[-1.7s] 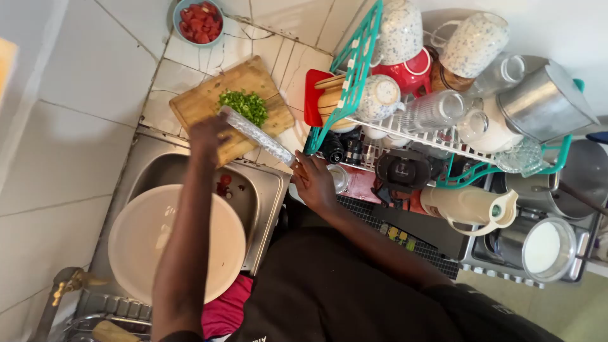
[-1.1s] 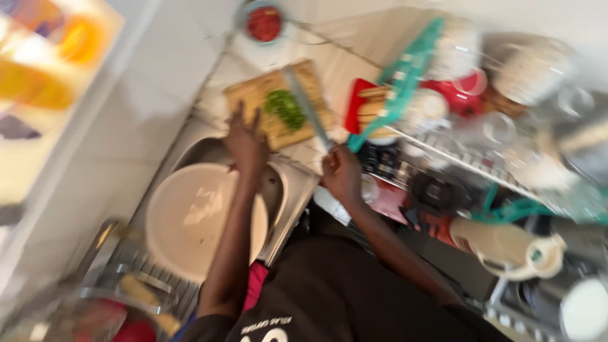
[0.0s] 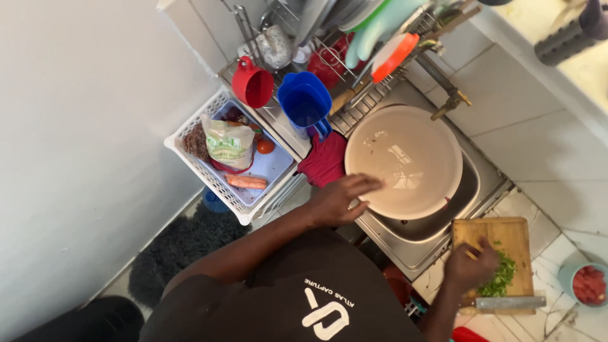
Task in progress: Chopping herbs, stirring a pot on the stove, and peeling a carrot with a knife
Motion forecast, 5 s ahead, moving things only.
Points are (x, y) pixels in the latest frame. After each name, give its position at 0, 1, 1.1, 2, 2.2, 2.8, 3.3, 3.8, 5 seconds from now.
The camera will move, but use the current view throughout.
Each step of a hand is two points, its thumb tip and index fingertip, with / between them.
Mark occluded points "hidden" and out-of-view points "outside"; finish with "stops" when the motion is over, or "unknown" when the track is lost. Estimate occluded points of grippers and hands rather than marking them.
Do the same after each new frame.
large steel pot lid: (318, 17) (318, 17) (318, 17) (318, 17) (318, 17) (318, 17) outside outside outside
left hand: (369, 203)/(386, 184) (218, 21)/outside (232, 18)/(227, 0) (237, 12)/(236, 1) (234, 18)/outside (199, 45)/(197, 35) (368, 32)/(361, 44) (416, 26)/(424, 11) outside
right hand: (472, 249)/(483, 236) (336, 82)/(342, 71) (335, 83)/(341, 69) (321, 76)/(323, 77) (321, 72)/(323, 73) (346, 84)/(346, 85) (328, 120)/(330, 121) (355, 47)/(359, 29) (532, 0)/outside

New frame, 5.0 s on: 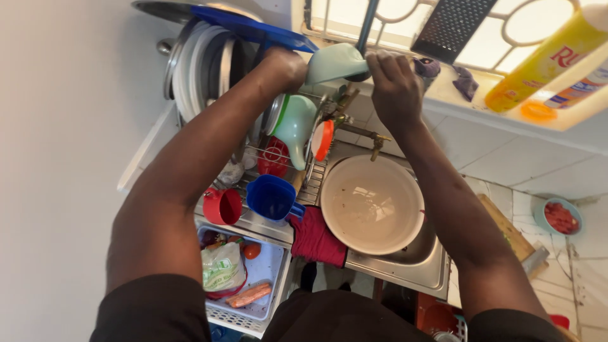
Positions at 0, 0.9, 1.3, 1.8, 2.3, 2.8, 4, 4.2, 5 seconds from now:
kitchen knife with wooden handle: (532, 263) (532, 263) (532, 263) (532, 263) (532, 263) (532, 263) outside (595, 260) (589, 268)
wooden cutting board: (508, 233) (508, 233) (508, 233) (499, 234) (502, 230) (495, 214) (521, 197) (520, 190) (532, 191)
chopped green herbs: (493, 242) (493, 242) (496, 245) (500, 249) (498, 243) (487, 226) (504, 211) (502, 205) (517, 203)
light blue plastic scoop: (337, 64) (499, 213) (599, 234) outside outside outside outside stops
left hand: (294, 91)/(293, 85) (440, 231)/(444, 230) (432, 231)/(442, 221) (447, 226)/(440, 224) (439, 220)/(432, 216) (432, 197)/(427, 198) (446, 186)/(440, 196) (438, 182)/(434, 191) (451, 217)/(447, 209)
right hand: (380, 65)/(371, 53) (473, 255)/(469, 253) (495, 271)/(507, 268) (541, 303)/(540, 305) (572, 299)/(572, 302) (543, 276)/(537, 276) (565, 271)/(581, 280) (552, 268)/(562, 275) (538, 260)/(527, 260)

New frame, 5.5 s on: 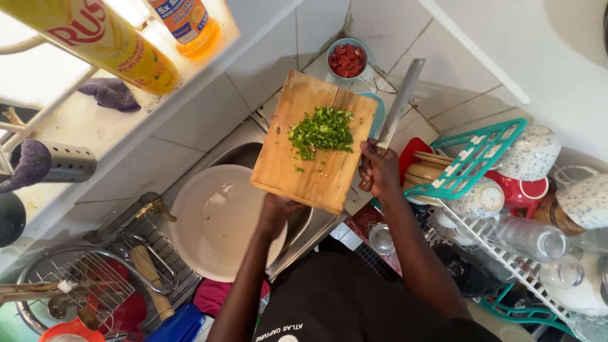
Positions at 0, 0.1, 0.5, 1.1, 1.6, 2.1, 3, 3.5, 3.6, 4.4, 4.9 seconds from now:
kitchen knife with wooden handle: (394, 117) (396, 109) (392, 116) (351, 167) (379, 159) (391, 159) (350, 174) (375, 159) (382, 155) (372, 157) (352, 163)
wooden cutting board: (314, 142) (314, 135) (313, 137) (313, 127) (321, 126) (322, 128) (324, 124) (323, 128) stops
chopped green herbs: (322, 131) (322, 125) (322, 127) (320, 113) (328, 113) (329, 114) (332, 110) stops
left hand: (288, 191)/(295, 182) (252, 177)/(276, 167) (284, 181)/(286, 167) (302, 175)/(301, 171) (305, 175)/(303, 172) (305, 173)/(304, 165) (307, 170)/(307, 162) (306, 175)/(305, 164) (305, 178)/(304, 168) stops
right hand: (361, 143)/(364, 148) (360, 140)/(364, 144) (372, 141)/(376, 140) (361, 200)/(359, 188) (377, 184)/(378, 171) (387, 177)/(392, 164) (361, 193)/(357, 178) (380, 185)/(381, 170) (383, 183)/(384, 169) (377, 184)/(378, 169) (361, 190)/(361, 176)

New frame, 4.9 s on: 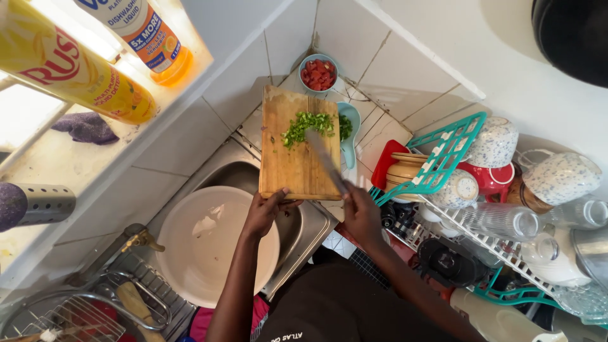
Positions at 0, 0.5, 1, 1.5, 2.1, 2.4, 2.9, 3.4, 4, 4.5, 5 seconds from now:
kitchen knife with wooden handle: (331, 168) (347, 162) (315, 176) (343, 162) (325, 160) (328, 153) (347, 151) (343, 155) (362, 148) (358, 144) (359, 118)
wooden cutting board: (300, 144) (299, 147) (304, 146) (301, 147) (306, 155) (307, 153) (300, 154) (305, 151) (293, 155) (270, 181) (280, 175)
chopped green herbs: (311, 126) (316, 125) (318, 125) (315, 123) (329, 126) (336, 124) (343, 119) stops
light blue plastic scoop: (349, 123) (349, 123) (349, 123) (349, 123) (349, 123) (349, 123) (349, 123) (349, 123) (349, 123) (349, 123) (332, 114)
left hand: (287, 191)/(287, 184) (285, 193)/(285, 186) (288, 194)/(288, 187) (285, 194)/(285, 187) (291, 198)/(291, 191) (290, 200)/(291, 191) (286, 199)/(286, 192) (294, 198)/(293, 191) (282, 207)/(279, 199) (261, 221)/(259, 214) (267, 215)/(267, 207)
right hand: (345, 195)/(344, 183) (360, 187)/(360, 174) (333, 202)/(332, 189) (357, 187)/(356, 173) (338, 191)/(337, 177) (339, 182)/(340, 168) (355, 180)/(356, 165) (351, 182)/(353, 168) (366, 170)/(370, 158) (361, 170)/(363, 164) (353, 143)/(361, 138)

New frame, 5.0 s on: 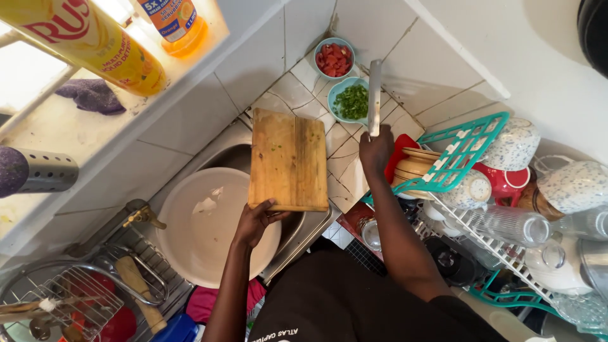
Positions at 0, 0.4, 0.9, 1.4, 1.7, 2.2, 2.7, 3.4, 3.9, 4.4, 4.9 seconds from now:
kitchen knife with wooden handle: (374, 108) (349, 125) (318, 150) (310, 139) stops
wooden cutting board: (289, 161) (302, 148) (312, 150) (300, 139) stops
dark wooden spoon: hidden hidden hidden outside outside outside outside outside outside outside (579, 335)
left hand: (275, 201)/(274, 192) (299, 185)/(294, 179) (326, 218)/(321, 221) (335, 248)/(325, 255) (372, 293)/(353, 296) outside outside outside outside outside outside
right hand: (367, 134)/(376, 130) (348, 154)/(354, 146) (337, 177)/(337, 164) (358, 263)/(356, 251) outside outside outside outside outside outside outside

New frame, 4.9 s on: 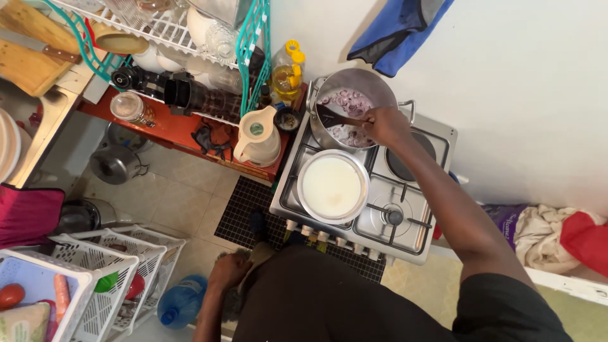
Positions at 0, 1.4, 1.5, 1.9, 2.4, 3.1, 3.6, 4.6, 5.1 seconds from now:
dark wooden spoon: (346, 121) (376, 137) (384, 120) (379, 99) (363, 115) (378, 100) (349, 113) (378, 102) (376, 119)
left hand: (252, 261)/(242, 270) (252, 258)/(242, 268) (252, 259)/(243, 269) (251, 260)/(240, 268) (251, 262)/(243, 267) (233, 240)/(231, 246) (233, 237)/(230, 241) (214, 262)/(216, 267) (226, 246)/(224, 260)
right hand: (365, 125)/(361, 120) (386, 135)/(396, 131) (403, 120)/(404, 122) (399, 113)/(394, 105) (381, 117)/(380, 114) (396, 114)/(395, 108) (372, 117)/(365, 113) (398, 114)/(395, 112) (397, 123)/(393, 119)

